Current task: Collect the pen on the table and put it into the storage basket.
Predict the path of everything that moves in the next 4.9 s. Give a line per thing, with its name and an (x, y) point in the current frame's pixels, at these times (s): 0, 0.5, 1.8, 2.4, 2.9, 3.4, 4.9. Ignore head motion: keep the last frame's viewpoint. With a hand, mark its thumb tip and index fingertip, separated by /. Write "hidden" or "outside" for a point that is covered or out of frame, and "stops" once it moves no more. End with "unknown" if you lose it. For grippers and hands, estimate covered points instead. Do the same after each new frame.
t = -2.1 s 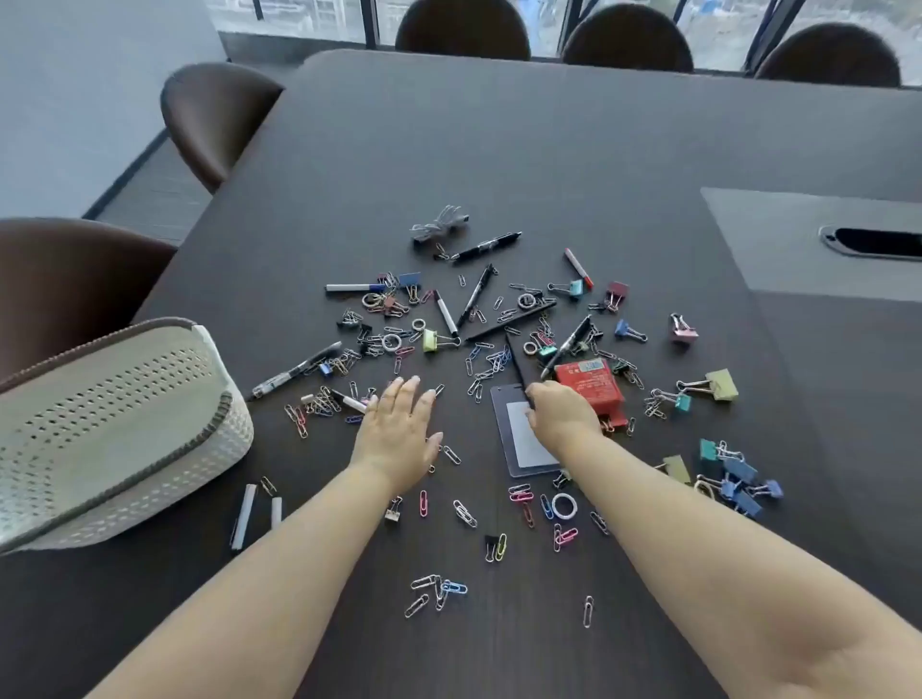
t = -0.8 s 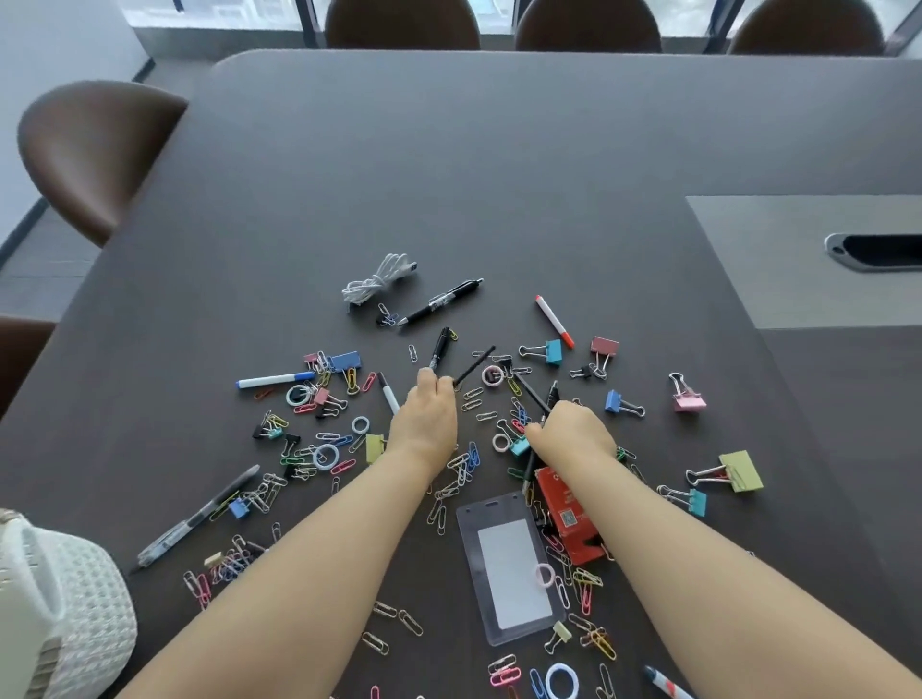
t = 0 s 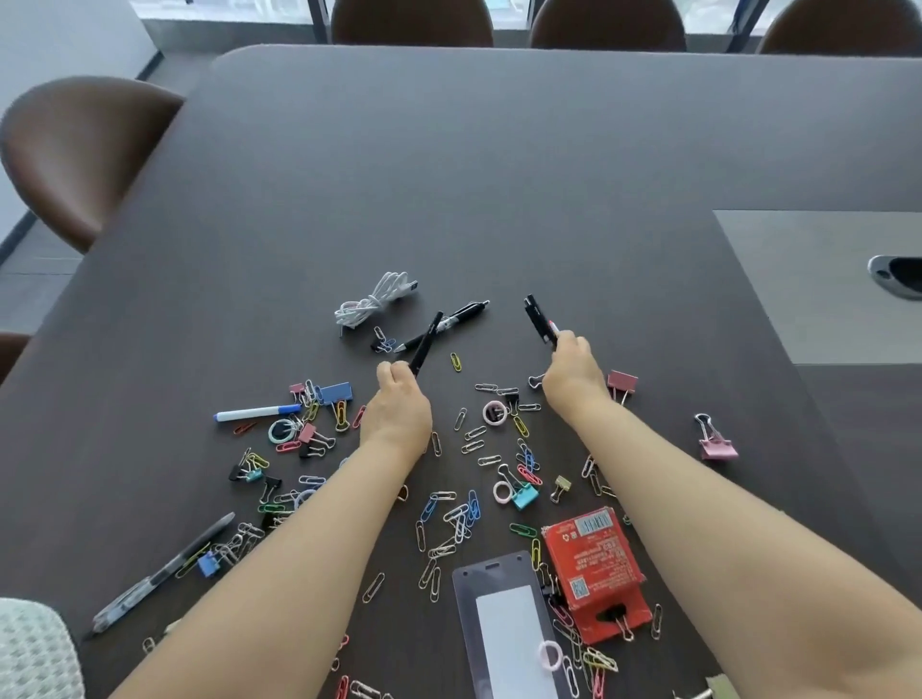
bunch of pens with blue-capped marker: (424, 347) (403, 377) (297, 393) (274, 433) (289, 415) (206, 519) outside
bunch of pens with red-capped marker: (543, 324) (530, 351) (420, 339) (421, 347) (403, 360) (360, 457) (202, 643)
left hand: (401, 397)/(399, 380) (401, 409)/(376, 393) (247, 423)/(262, 413) (211, 478)/(237, 439) (240, 457)/(260, 431) (166, 596)/(164, 561) outside
right hand: (564, 364)/(558, 340) (540, 365)/(554, 367) (452, 353)/(441, 330) (430, 371)/(452, 353) (429, 376)/(439, 360) (393, 481)/(394, 471) (219, 669)/(243, 657)

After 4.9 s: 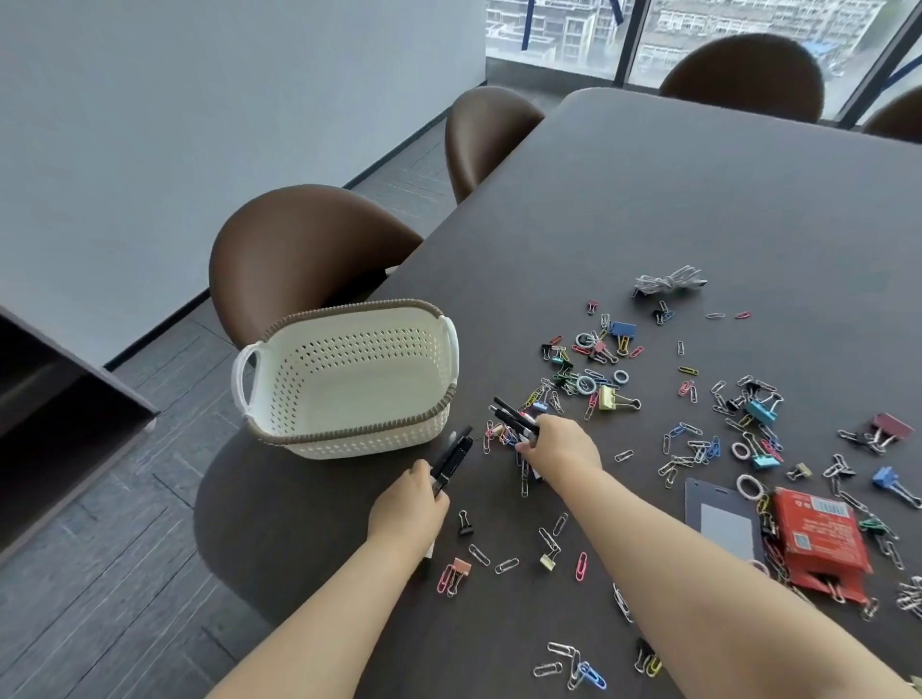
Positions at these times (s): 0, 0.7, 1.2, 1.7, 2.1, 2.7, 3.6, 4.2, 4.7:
bunch of pens with blue-capped marker: (449, 461) (446, 486) (448, 461) (499, 459) (647, 511) (730, 561) (395, 359) (362, 394) (362, 394)
bunch of pens with red-capped marker: (517, 422) (541, 450) (599, 483) (626, 510) (792, 613) outside (547, 381) (411, 343) (345, 412)
left hand: (438, 482)/(430, 474) (447, 515)/(425, 506) (442, 499)/(428, 485) (496, 490)/(478, 489) (644, 553)/(634, 542) (741, 601)/(720, 582) (372, 374)/(362, 355) (333, 383)/(337, 361) (265, 389)/(265, 375)
right hand: (519, 443)/(537, 444) (554, 470)/(565, 478) (608, 503)/(617, 510) (634, 531)/(642, 535) (808, 653)/(813, 658) outside (553, 406)/(566, 401) (414, 357)/(422, 350) (349, 393)/(351, 373)

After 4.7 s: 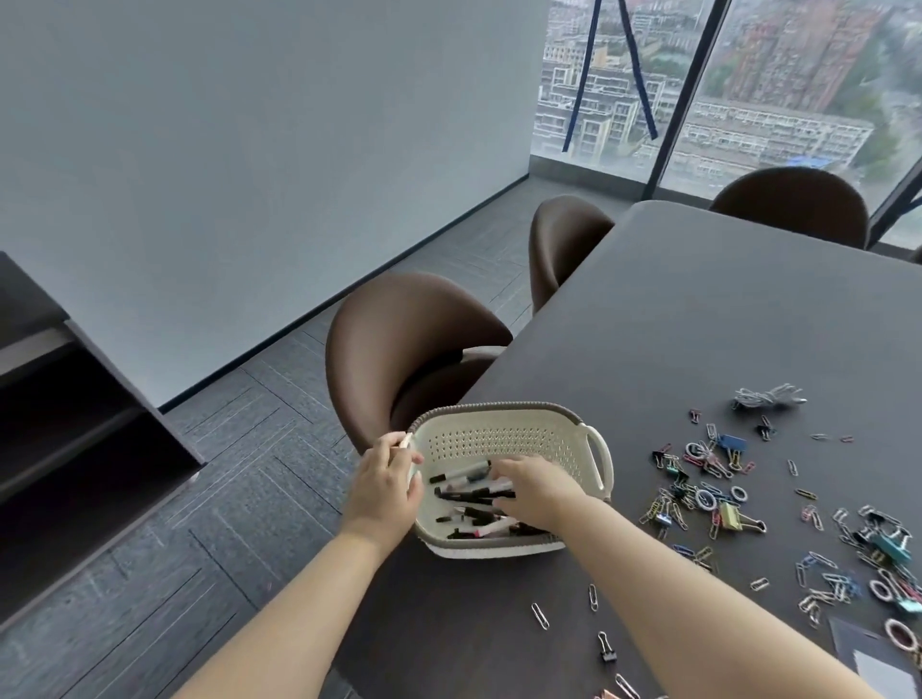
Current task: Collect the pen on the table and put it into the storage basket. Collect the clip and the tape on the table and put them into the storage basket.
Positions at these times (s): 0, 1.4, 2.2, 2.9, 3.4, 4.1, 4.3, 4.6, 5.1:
bunch of pens with red-capped marker: (487, 513) (511, 518) stops
handful of paperclips: hidden hidden (644, 586) (642, 517) (642, 527) (516, 462) (493, 482) (487, 483) (501, 496)
handful of clips with yellow binder clip: (732, 517) (732, 517) (732, 517) (715, 527) (714, 536) (659, 461) (614, 452) (550, 440) (542, 481)
left hand: (412, 482)/(414, 469) outside/(670, 644) (695, 632)/(680, 543) (680, 517)/(664, 504) (694, 523)/(662, 529) (562, 459)/(546, 460) (526, 478)/(523, 467) (498, 454)/(483, 459) (486, 484)/(482, 486)
right hand: (495, 495)/(490, 472) outside/(764, 690) (702, 621)/(758, 567) (711, 521)/(721, 515) (717, 541)/(736, 539) (653, 448)/(662, 462) (602, 441)/(609, 450) (537, 430)/(542, 431) (549, 451)/(556, 458)

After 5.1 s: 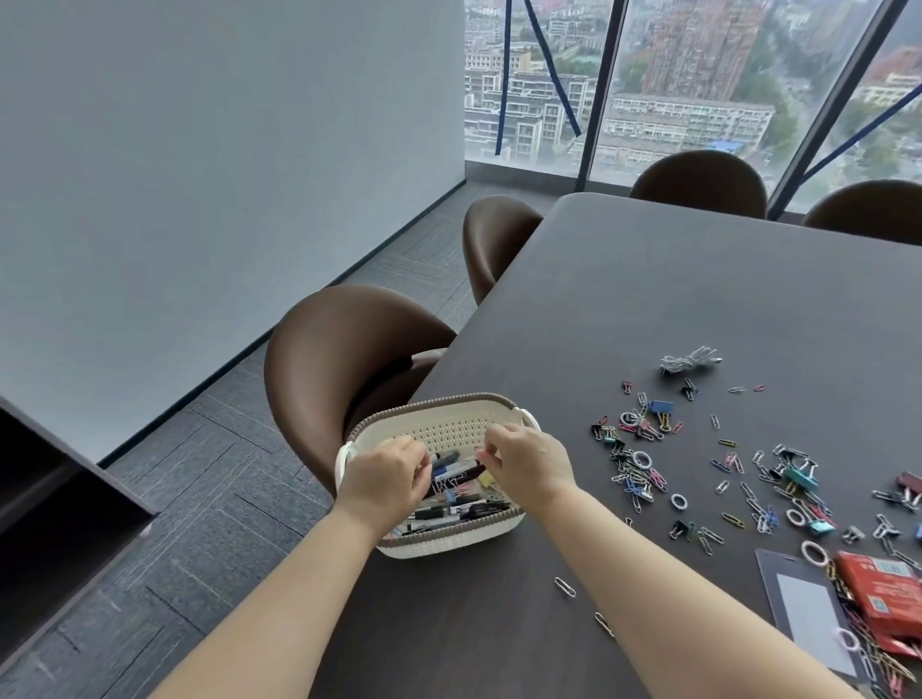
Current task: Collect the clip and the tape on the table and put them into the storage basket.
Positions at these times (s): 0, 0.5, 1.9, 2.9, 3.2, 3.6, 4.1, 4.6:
red clip box: (885, 598) (885, 598) (866, 581) (701, 524) (651, 436) (623, 378) (637, 372) (447, 455)
clear badge holder: (810, 613) hidden (736, 585) (670, 565) (630, 472) (627, 413) (638, 413) (422, 474)
coiled white cable: (690, 360) (690, 360) (690, 360) (690, 360) (690, 360) (687, 362) (694, 396) (597, 404)
left hand: (425, 478)/(420, 480) (657, 548)/(648, 542) (760, 555)/(756, 505) (711, 523)/(694, 497) (661, 426)/(647, 412) (628, 364)/(620, 359) (641, 350)/(629, 347) (460, 420)/(449, 389)
right hand: (480, 437)/(490, 443) (771, 552)/(774, 551) (847, 588)/(911, 573) (725, 552)/(725, 486) (719, 460)/(721, 433) (701, 382)/(680, 348) (707, 399)/(708, 394) (608, 411)/(606, 398)

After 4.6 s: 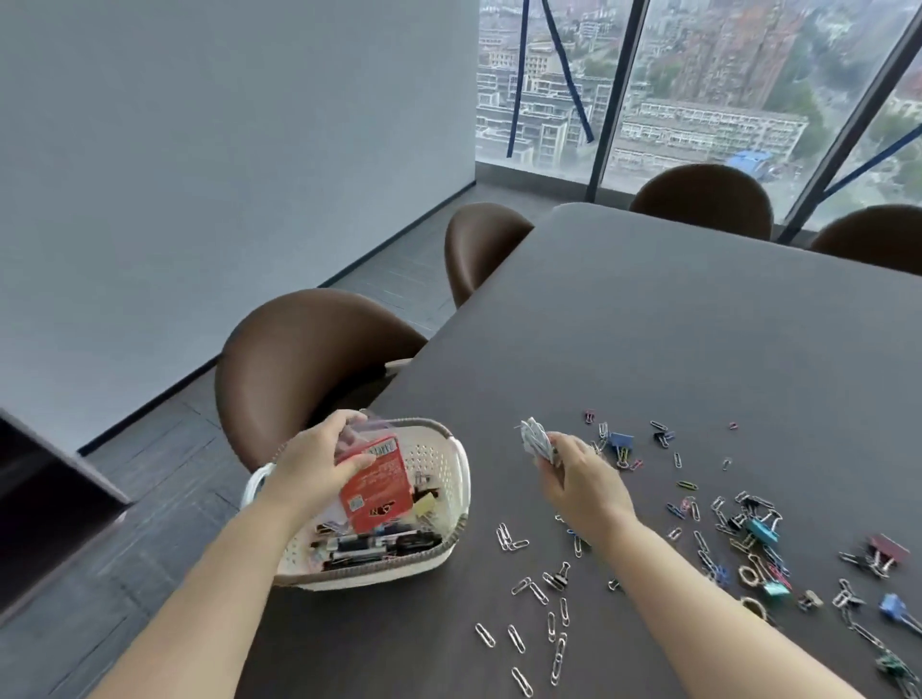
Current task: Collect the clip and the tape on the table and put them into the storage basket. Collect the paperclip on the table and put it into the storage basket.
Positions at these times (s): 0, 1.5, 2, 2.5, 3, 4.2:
red clip box: (373, 484) (345, 527) stops
coiled white cable: (537, 440) (412, 527) stops
left hand: (375, 453)/(369, 418) (504, 589)/(517, 571) outside/(600, 615) outside/(693, 649) outside outside
right hand: (540, 452)/(543, 436) (597, 594)/(601, 590) outside outside outside outside

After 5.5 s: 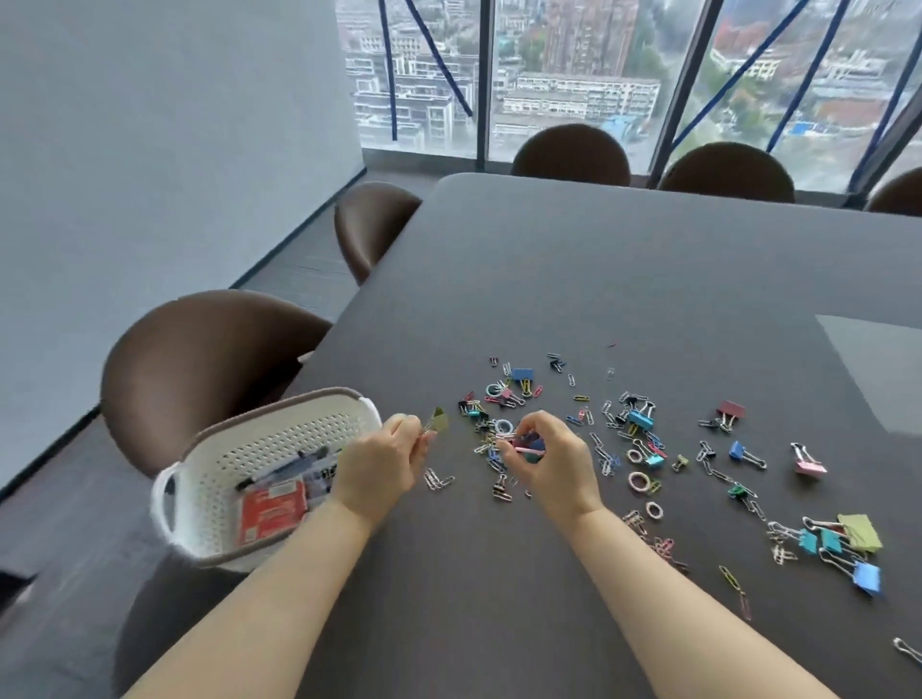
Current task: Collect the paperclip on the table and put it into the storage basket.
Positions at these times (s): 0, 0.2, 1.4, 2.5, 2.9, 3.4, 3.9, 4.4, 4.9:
handful of clips with olive binder clip: (435, 422) (338, 436) (307, 502) stops
handful of colored binder clips: (527, 445) (452, 427) (333, 458) stops
handful of paperclips and blue tape rings: (502, 439) (502, 439) (502, 439) (502, 439) (502, 439) (515, 441) (538, 436) (550, 447) (526, 444)
handful of paperclips and pink tape rings: (655, 536) (655, 536) (655, 536) (655, 536) (655, 536) (637, 525) (632, 460) (625, 461) (623, 462)
left hand: (434, 422)/(410, 447) (325, 439)/(305, 455) (243, 460)/(241, 476) (517, 516)/(496, 463) (549, 523)/(529, 456) (568, 497)/(553, 437) (576, 446)/(565, 414) (570, 444)/(551, 444) (550, 416)/(526, 439)
right hand: (499, 443)/(517, 440) (413, 426)/(431, 423) (316, 429)/(330, 436) (629, 569)/(672, 536) (642, 559)/(693, 540) (606, 518)/(670, 486) (608, 452)/(627, 439) (618, 453)/(628, 463) (611, 454)/(617, 460)

